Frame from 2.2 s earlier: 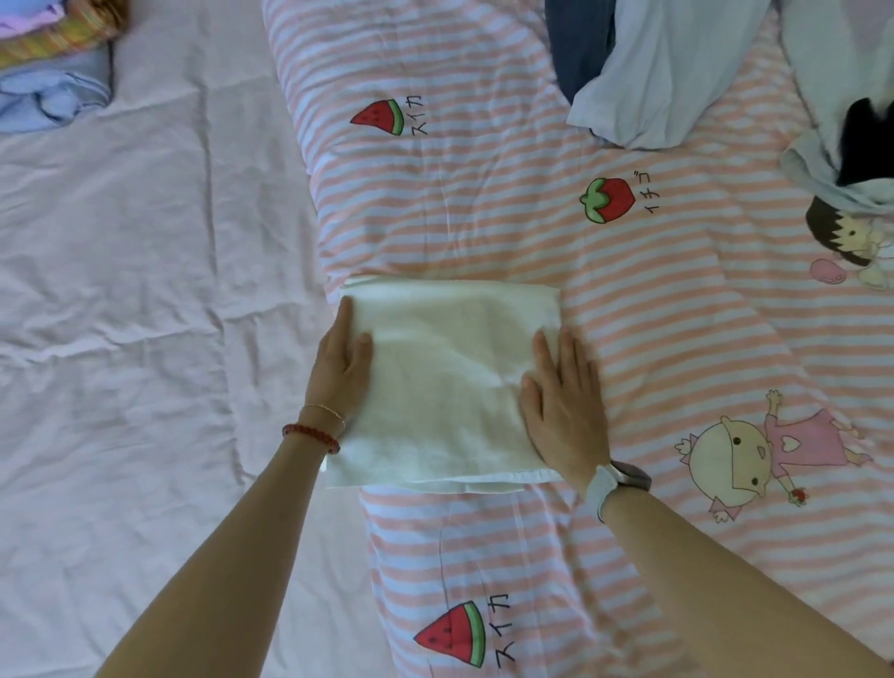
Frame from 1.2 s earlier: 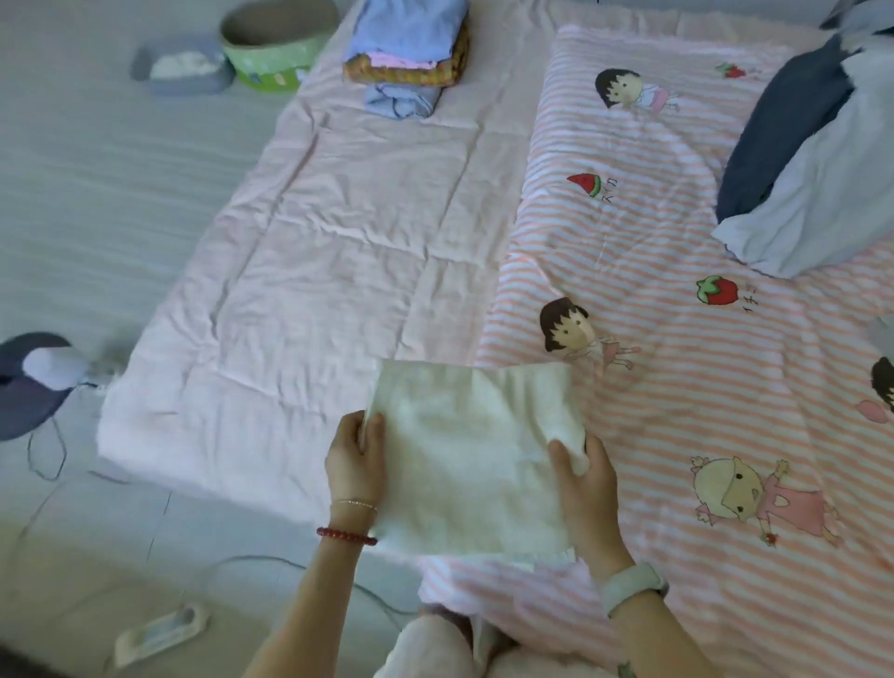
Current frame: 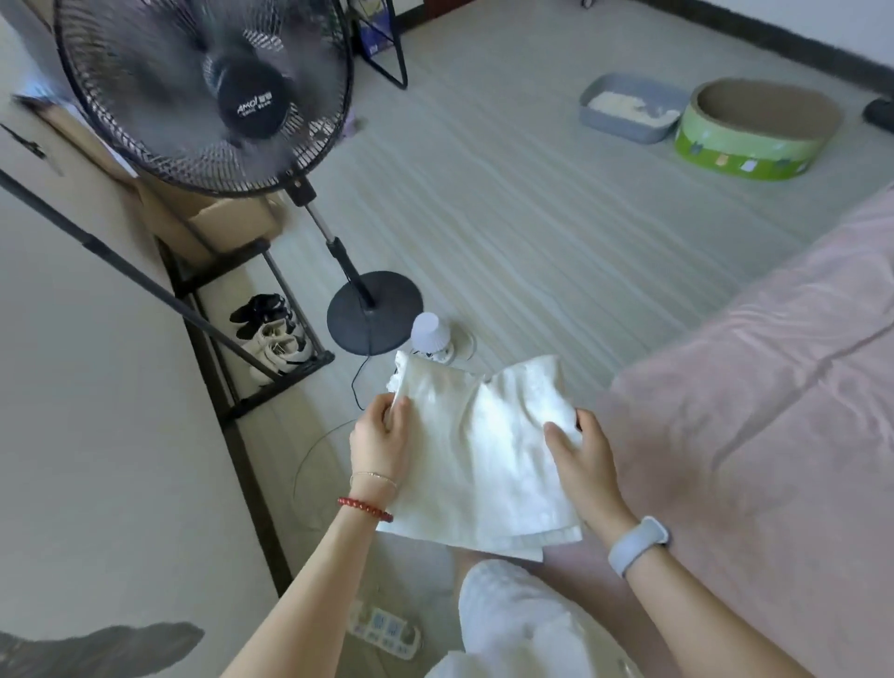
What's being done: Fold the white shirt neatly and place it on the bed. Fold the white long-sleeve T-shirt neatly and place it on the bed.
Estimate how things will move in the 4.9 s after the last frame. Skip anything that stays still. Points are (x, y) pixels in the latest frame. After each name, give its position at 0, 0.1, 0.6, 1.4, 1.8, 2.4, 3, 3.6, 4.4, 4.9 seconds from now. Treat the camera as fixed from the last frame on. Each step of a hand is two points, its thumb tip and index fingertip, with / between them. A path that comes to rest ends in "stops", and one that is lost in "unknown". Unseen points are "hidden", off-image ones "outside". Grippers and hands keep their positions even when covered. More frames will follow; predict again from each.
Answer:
folded plain white shirt: (479, 454) (457, 369) (526, 206) (876, 104) outside outside outside outside hidden hidden
left hand: (399, 395)/(406, 407) (386, 317)/(393, 329) (486, 144)/(486, 156) (887, 45)/(878, 54) outside outside outside outside (604, 381)/(598, 415) outside
right hand: (547, 424)/(553, 427) (521, 345)/(527, 346) (588, 201)/(589, 200) outside outside outside outside outside (488, 317)/(480, 341) outside

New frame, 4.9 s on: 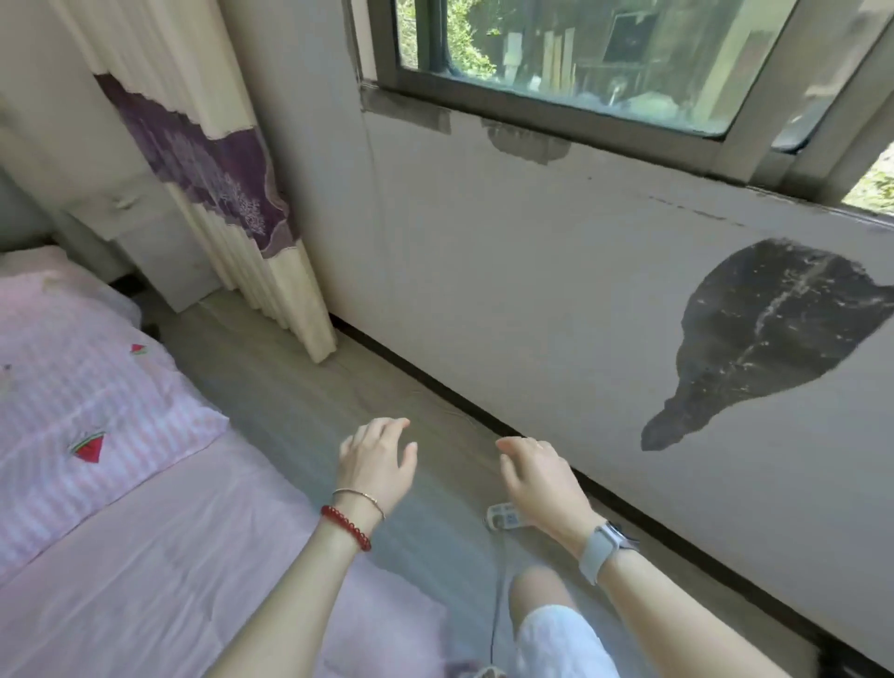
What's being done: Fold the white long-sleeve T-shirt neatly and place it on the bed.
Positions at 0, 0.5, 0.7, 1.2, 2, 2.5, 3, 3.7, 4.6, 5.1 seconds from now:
left hand: (410, 437)/(407, 414) (257, 324)/(249, 318) (195, 304)/(186, 302) outside outside outside outside outside outside outside
right hand: (509, 452)/(497, 438) (350, 294)/(340, 289) (278, 257)/(267, 252) (51, 225)/(37, 224) outside outside outside outside outside outside

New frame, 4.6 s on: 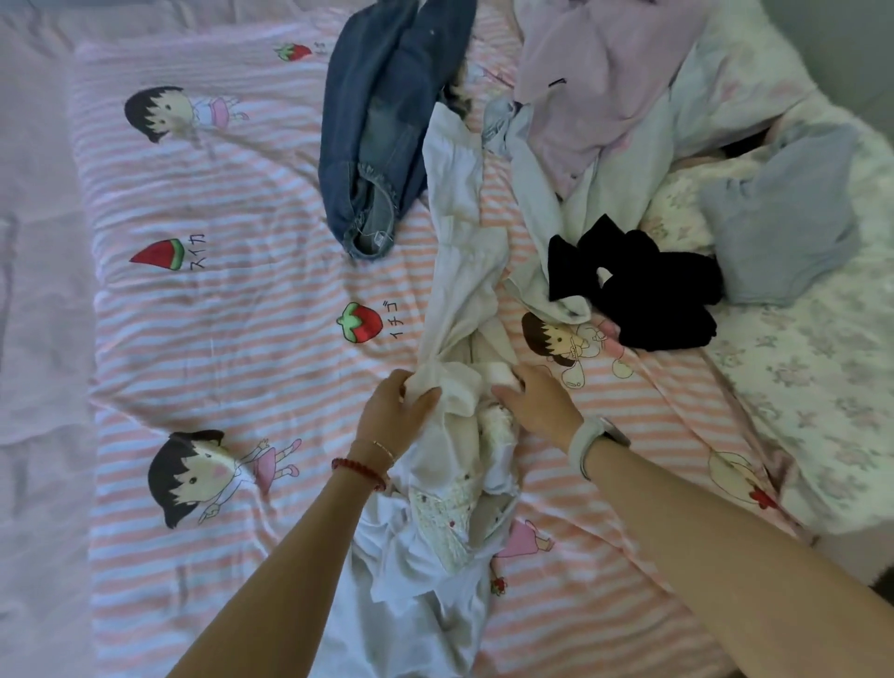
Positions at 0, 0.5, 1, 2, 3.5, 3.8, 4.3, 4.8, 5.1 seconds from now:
white long-sleeve T-shirt with lace trim: (444, 468) (449, 618) hidden hidden (137, 449) (137, 449) (225, 567) (267, 644) (278, 615)
left hand: (436, 388)/(423, 386) (355, 473)/(338, 460) unknown
right hand: (494, 383)/(502, 382) (749, 404)/(760, 439) unknown

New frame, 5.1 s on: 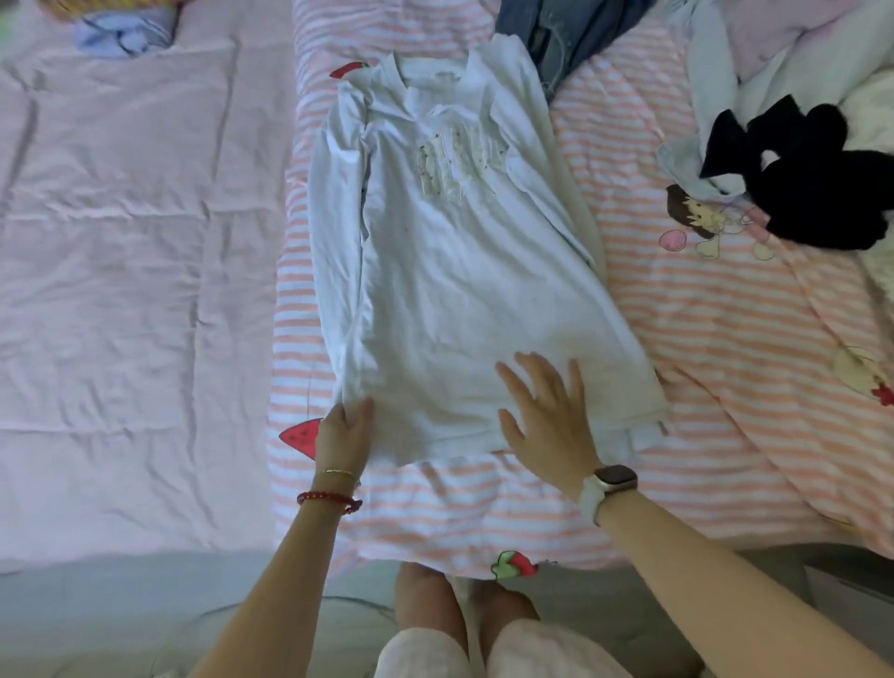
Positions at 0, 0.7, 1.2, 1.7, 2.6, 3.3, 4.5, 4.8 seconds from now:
white long-sleeve T-shirt with lace trim: (468, 266) (436, 270) (425, 249) (391, 242) (498, 215) (479, 237) (522, 231) (609, 145)
left hand: (369, 398)/(368, 407) (349, 390)/(345, 408) (153, 391)/(137, 381) (267, 384)/(273, 396) (620, 291)/(604, 258) (527, 370)/(534, 367) (700, 219)/(692, 183) (788, 147)/(810, 103)
right hand: (504, 412)/(504, 365) (429, 446)/(415, 417) (363, 430)/(359, 402) (488, 381)/(494, 353) outside (593, 360)/(586, 367) (884, 216)/(875, 217) outside

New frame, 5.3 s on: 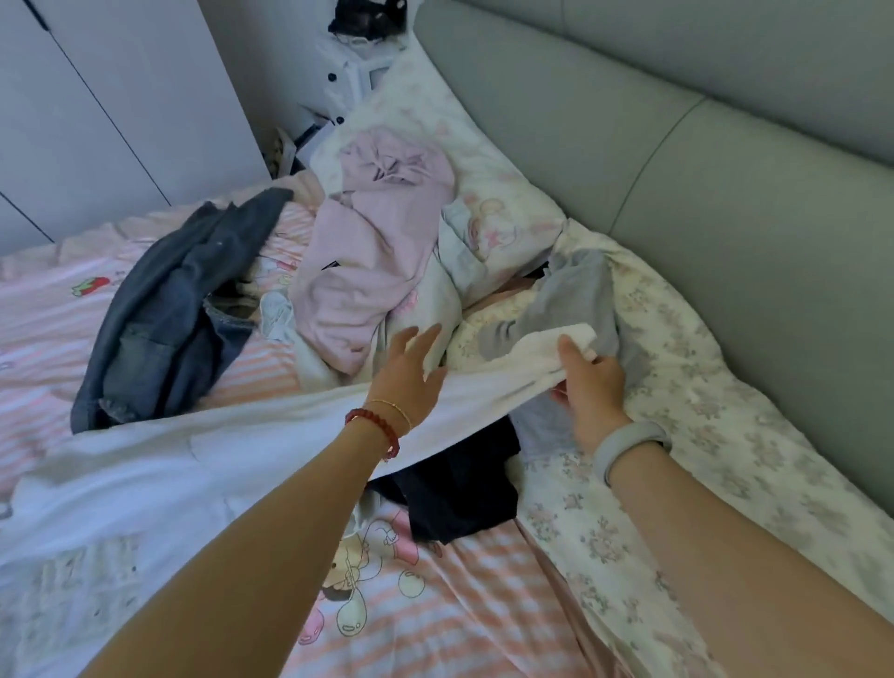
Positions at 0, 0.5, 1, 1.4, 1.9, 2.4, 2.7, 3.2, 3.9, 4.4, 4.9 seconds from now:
white long-sleeve T-shirt with lace trim: (119, 559) outside outside outside outside outside outside outside outside outside outside
left hand: (439, 360)/(439, 326) (2, 588)/(61, 589) outside outside outside unknown
right hand: (563, 334)/(556, 350) (86, 566)/(71, 547) outside outside outside outside outside outside outside/(104, 676) (105, 513)/(112, 474) (111, 451)/(120, 416)

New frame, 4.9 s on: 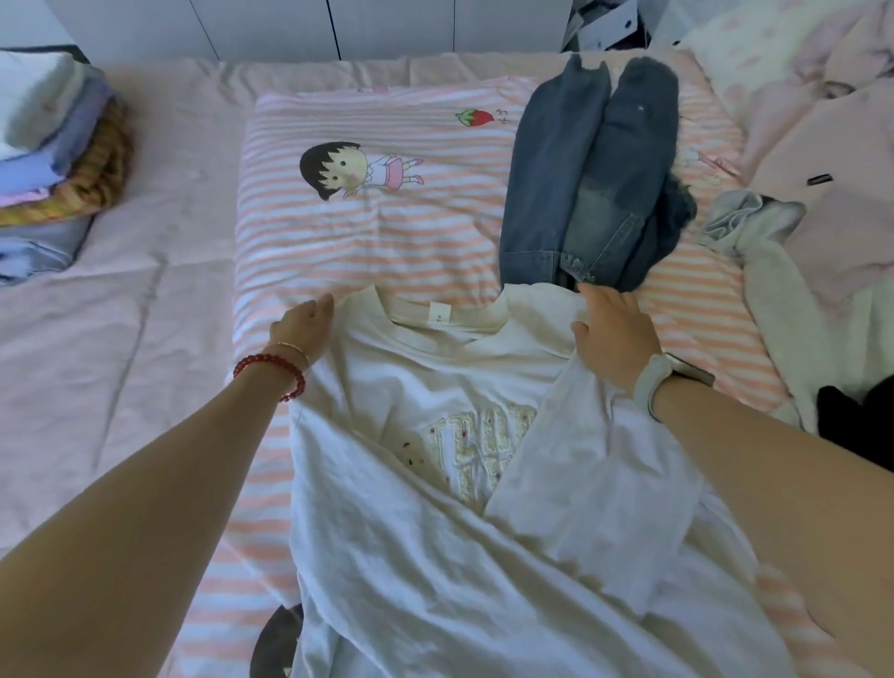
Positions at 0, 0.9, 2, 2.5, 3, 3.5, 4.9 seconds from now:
white long-sleeve T-shirt with lace trim: (496, 538) outside outside outside outside outside outside
left hand: (329, 293)/(334, 321) outside/(295, 644) (356, 537)/(342, 473) (303, 469)/(276, 442) outside outside outside
right hand: (577, 317)/(581, 281) (758, 529)/(732, 497) (634, 482)/(622, 424) (701, 399)/(706, 378) outside outside outside

